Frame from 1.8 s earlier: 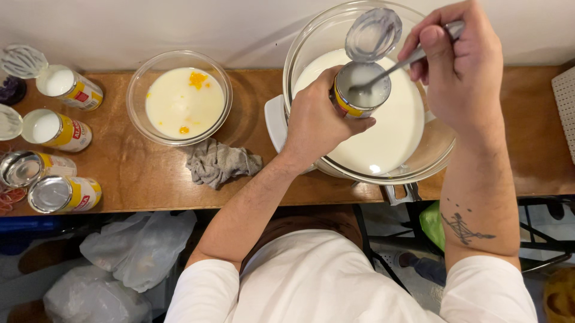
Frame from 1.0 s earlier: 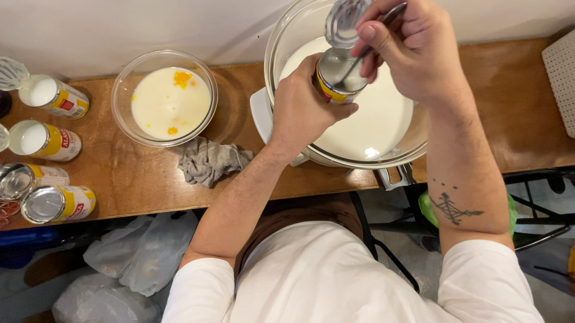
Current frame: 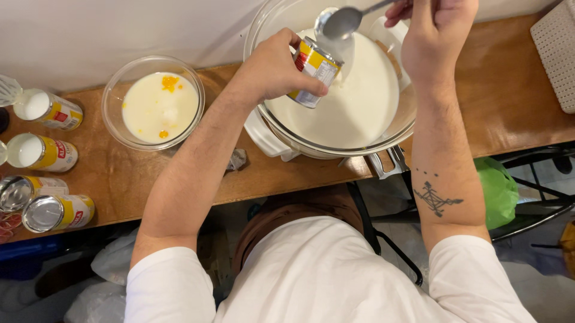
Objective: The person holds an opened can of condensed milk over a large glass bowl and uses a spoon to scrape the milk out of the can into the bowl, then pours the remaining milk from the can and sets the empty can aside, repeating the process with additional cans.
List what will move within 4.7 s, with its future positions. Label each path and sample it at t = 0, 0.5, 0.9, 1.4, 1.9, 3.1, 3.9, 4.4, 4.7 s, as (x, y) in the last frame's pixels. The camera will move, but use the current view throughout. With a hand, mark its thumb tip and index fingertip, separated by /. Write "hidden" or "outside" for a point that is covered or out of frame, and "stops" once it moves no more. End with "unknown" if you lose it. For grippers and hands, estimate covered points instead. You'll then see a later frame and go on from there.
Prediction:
yellow-labelled condensed milk can: (314, 71) (303, 57) (303, 59) (320, 44) (319, 38) (314, 21) (327, 45) (319, 54) (320, 55)
long metal spoon: (367, 12) (383, 16) (396, 12) (367, 13) (362, 63) (380, 84) (355, 61) (352, 47) (346, 44)
left hand: (321, 92)/(298, 44) (303, 74)/(306, 43) (301, 75)/(308, 46) (319, 74)/(318, 18) (324, 67)/(314, 10) (301, 36)/(302, 17) (314, 72)/(328, 16) (318, 83)/(321, 28) (318, 84)/(319, 30)
right hand: outside outside outside (404, 12)/(396, 11) (346, 59)/(346, 49) (391, 102)/(392, 101) (366, 60)/(375, 60) (364, 40)/(368, 36) (359, 34)/(364, 28)

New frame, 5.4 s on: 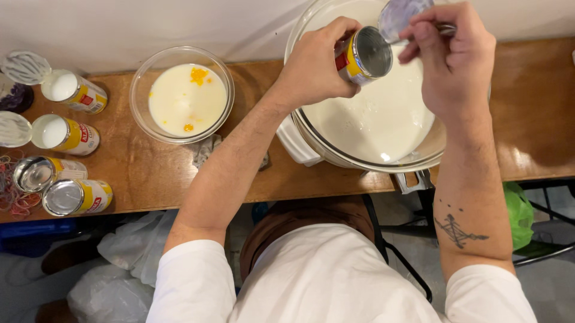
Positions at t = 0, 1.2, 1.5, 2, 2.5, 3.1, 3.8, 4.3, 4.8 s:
yellow-labelled condensed milk can: (363, 57) (360, 58) (359, 58) (354, 55) (357, 57) (345, 67) (345, 74) (371, 56) (393, 55)
long metal spoon: (413, 34) (396, 43) (396, 43) (392, 49) (395, 51) (442, 61) (439, 54) (450, 61) (452, 66)
left hand: (359, 85)/(361, 32) (355, 88)/(356, 38) (354, 88)/(357, 37) (346, 82)/(352, 34) (349, 87)/(361, 35) (342, 88)/(343, 55) (347, 82)/(343, 48) (350, 78)/(365, 37) (370, 49)/(401, 30)
right hand: (420, 20)/(420, 25) (418, 28)/(410, 33) (421, 28)/(413, 33) (412, 36)/(403, 37) (404, 49)/(404, 47) (496, 44)/(478, 50) (482, 41)/(470, 46) (488, 47)/(487, 48) (472, 83)/(461, 64)

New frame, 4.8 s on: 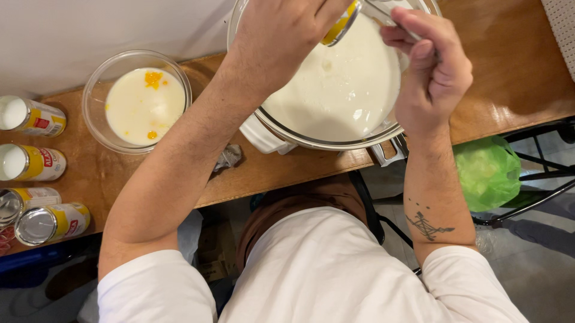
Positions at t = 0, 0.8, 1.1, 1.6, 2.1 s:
yellow-labelled condensed milk can: (338, 22) outside outside outside (315, 15)
long metal spoon: (395, 22) (402, 26) (402, 18) (393, 34) outside
left hand: (314, 19)/outside outside outside outside (318, 44)/outside
right hand: (418, 37)/(405, 18) (455, 37)/(428, 34) (442, 32)/(423, 43) (442, 24)/(429, 25) (544, 29)/(524, 13)

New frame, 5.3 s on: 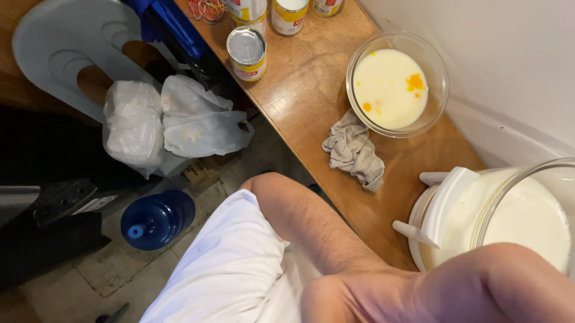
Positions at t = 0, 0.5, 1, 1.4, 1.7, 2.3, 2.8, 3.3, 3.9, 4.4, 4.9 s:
yellow-labelled condensed milk can: (289, 13) (289, 13) (289, 13) (289, 13) (289, 13) (296, 5) (304, 45) (431, 105) outside (557, 257) (544, 263)
crumpled grey cloth: (354, 150) (354, 150) (367, 158) (353, 155) stops

